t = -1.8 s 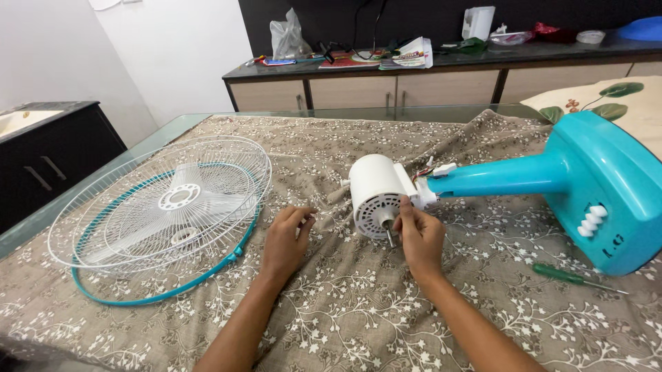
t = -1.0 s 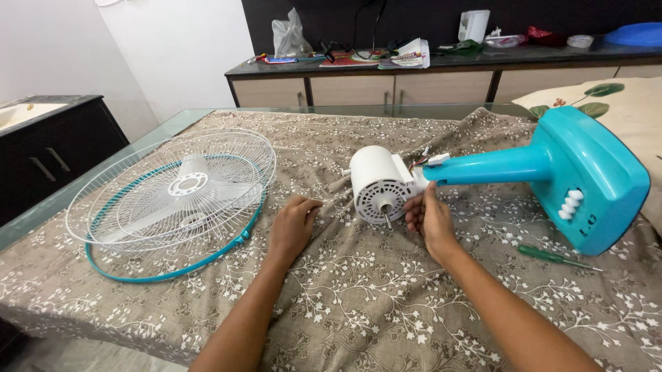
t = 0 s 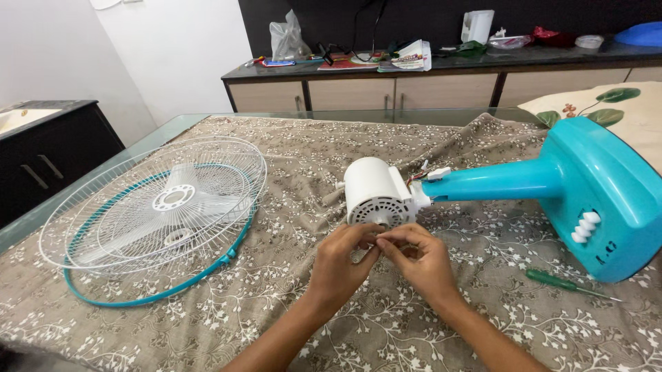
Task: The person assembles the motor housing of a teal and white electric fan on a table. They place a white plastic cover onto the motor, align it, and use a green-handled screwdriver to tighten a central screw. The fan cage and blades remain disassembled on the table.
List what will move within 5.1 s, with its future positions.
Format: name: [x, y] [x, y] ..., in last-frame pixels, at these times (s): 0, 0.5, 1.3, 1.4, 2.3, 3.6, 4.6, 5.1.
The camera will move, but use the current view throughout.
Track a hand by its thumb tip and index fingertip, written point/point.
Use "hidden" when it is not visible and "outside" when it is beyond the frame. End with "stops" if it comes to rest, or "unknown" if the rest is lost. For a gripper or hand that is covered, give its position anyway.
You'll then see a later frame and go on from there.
teal and white fan body: [496, 180] [496, 180] [496, 180] [496, 180] [495, 177] [485, 178] [465, 172] [413, 150]
left hand: [379, 247]/[377, 227] [390, 241]/[383, 225] [391, 241]/[390, 259] [392, 240]/[392, 258] [395, 235]/[380, 223] [401, 147]/[386, 168] [386, 171]/[400, 175] [397, 158]/[391, 174]
right hand: [383, 246]/[381, 239] [394, 239]/[389, 239] [410, 229]/[412, 228] [409, 230]/[413, 229] [473, 202]/[471, 203] [497, 165]/[494, 172] [438, 198]/[428, 201] [414, 177]/[407, 178]

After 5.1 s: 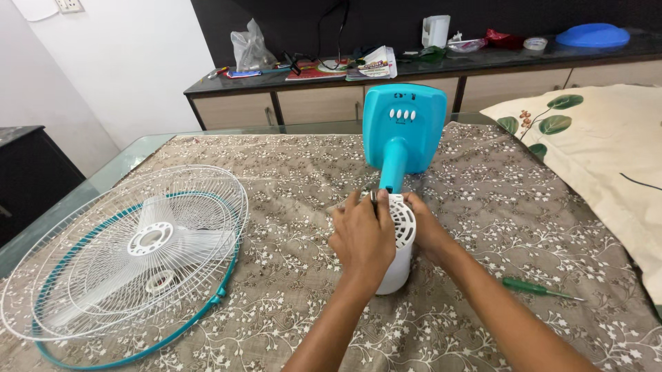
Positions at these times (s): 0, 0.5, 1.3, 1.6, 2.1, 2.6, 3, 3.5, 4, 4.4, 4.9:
left hand: [382, 195]/[375, 206] [395, 201]/[393, 215] [385, 195]/[395, 209] [379, 195]/[387, 224] [385, 199]/[395, 224] [383, 209]/[394, 230] [376, 209]/[390, 234] [379, 200]/[392, 226] [376, 197]/[385, 224] [377, 195]/[392, 217] [380, 192]/[387, 222]
right hand: [396, 202]/[389, 202] [415, 218]/[416, 218] [407, 232]/[411, 221] [404, 234]/[409, 224] [407, 240]/[411, 230] [420, 258]/[414, 244] [420, 262]/[405, 246] [410, 246]/[402, 234] [411, 243]/[397, 239] [406, 239]/[399, 232] [403, 241]/[401, 235]

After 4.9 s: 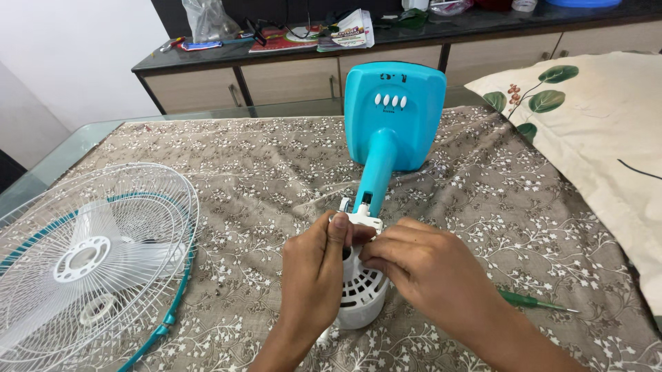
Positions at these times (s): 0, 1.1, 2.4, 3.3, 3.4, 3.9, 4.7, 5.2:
teal and white fan body: [374, 180] [376, 179] [376, 183] [372, 189] stops
green-handled screwdriver: [528, 302] hidden [509, 295] [399, 229] [398, 227] [390, 230] [364, 226] [352, 234]
right hand: [374, 267]/[371, 258] [377, 261]/[371, 263] [511, 301]/[512, 283] [382, 243]/[391, 223] [383, 238]/[392, 218] [370, 245]/[381, 224] [357, 227]/[344, 197] [339, 247]/[322, 207]

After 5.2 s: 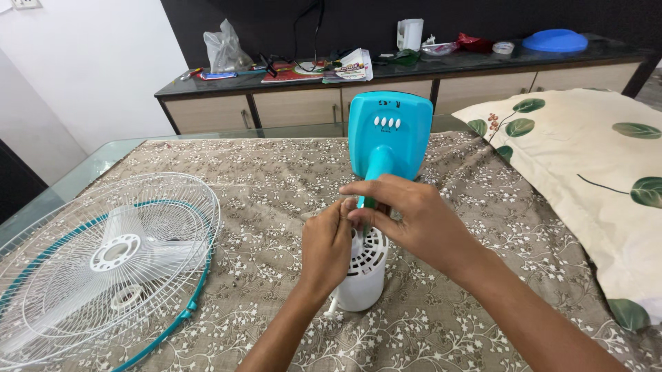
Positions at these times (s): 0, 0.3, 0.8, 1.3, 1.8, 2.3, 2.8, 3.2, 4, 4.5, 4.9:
green-handled screwdriver: [363, 207] [373, 212] [373, 215] [374, 215] [382, 210] [431, 198] [392, 240] [394, 241] [397, 241] [395, 234] [390, 237]
left hand: [350, 201]/[355, 221] [351, 196]/[358, 223] [351, 197]/[360, 222] [350, 196]/[360, 222] [348, 198]/[353, 227] [349, 197]/[364, 217] [351, 199]/[357, 223] [353, 199]/[356, 226] [361, 208]/[363, 228] [368, 220]/[362, 223] [370, 229]/[361, 225]
right hand: [353, 218]/[340, 188] [367, 213]/[344, 174] [369, 214]/[342, 175] [369, 217]/[345, 179] [372, 221]/[381, 199] [434, 180]/[437, 185] [382, 246]/[365, 241] [385, 239]/[386, 242] [383, 250]/[373, 242] [377, 251]/[371, 232] [372, 245]/[387, 232]

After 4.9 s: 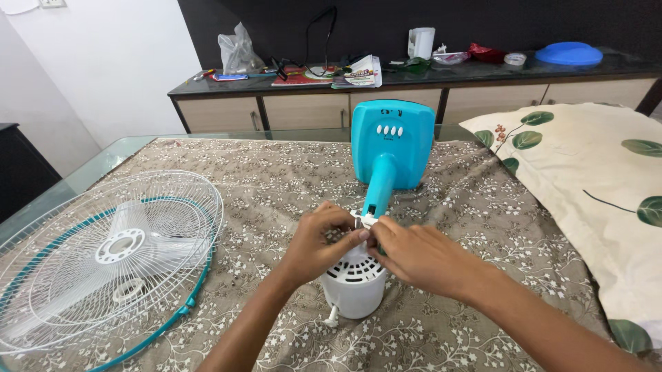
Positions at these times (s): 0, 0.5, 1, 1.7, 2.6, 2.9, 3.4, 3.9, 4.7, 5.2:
teal and white fan body: [379, 193] [377, 191] [380, 194] [398, 187] [397, 196] [393, 196] [391, 190] [390, 181] [399, 176] [400, 174]
green-handled screwdriver: [387, 245] [382, 249] [399, 237] [459, 262] [463, 247] [461, 243] [461, 260] [449, 255] [453, 273] [453, 276]
left hand: [367, 237]/[359, 231] [349, 280]/[327, 213] [376, 307]/[348, 244] [427, 291]/[376, 236] [421, 232]/[427, 233] [421, 232]/[412, 237] [430, 209]/[428, 230] [429, 214]/[418, 226] [431, 226]/[425, 235] [427, 224]/[425, 231]
right hand: [369, 252]/[384, 239] [372, 254]/[379, 242] [383, 239]/[395, 244] [455, 235]/[447, 240] [432, 239]/[435, 232] [442, 226]/[449, 220] [442, 238]/[449, 235] [434, 237]/[437, 227] [436, 250]/[441, 240] [435, 253]/[440, 243]

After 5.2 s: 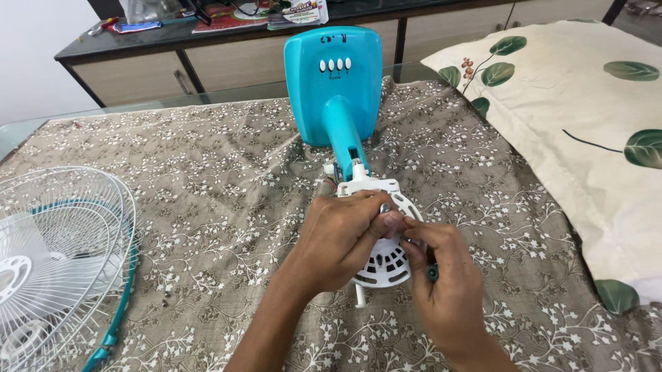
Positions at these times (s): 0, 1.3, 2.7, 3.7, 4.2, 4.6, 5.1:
teal and white fan body: [348, 147] [342, 150] [341, 156] [342, 157] [343, 158] [340, 160] [335, 163]
green-handled screwdriver: [431, 273] [424, 281] [405, 281] [412, 279] [411, 281] [426, 272] [446, 227]
right hand: [406, 244]/[412, 231] [415, 279]/[391, 251] [423, 274]/[390, 251] [426, 289]/[386, 243] [431, 272]/[387, 245] [398, 273]/[397, 252] [483, 200]/[447, 216]

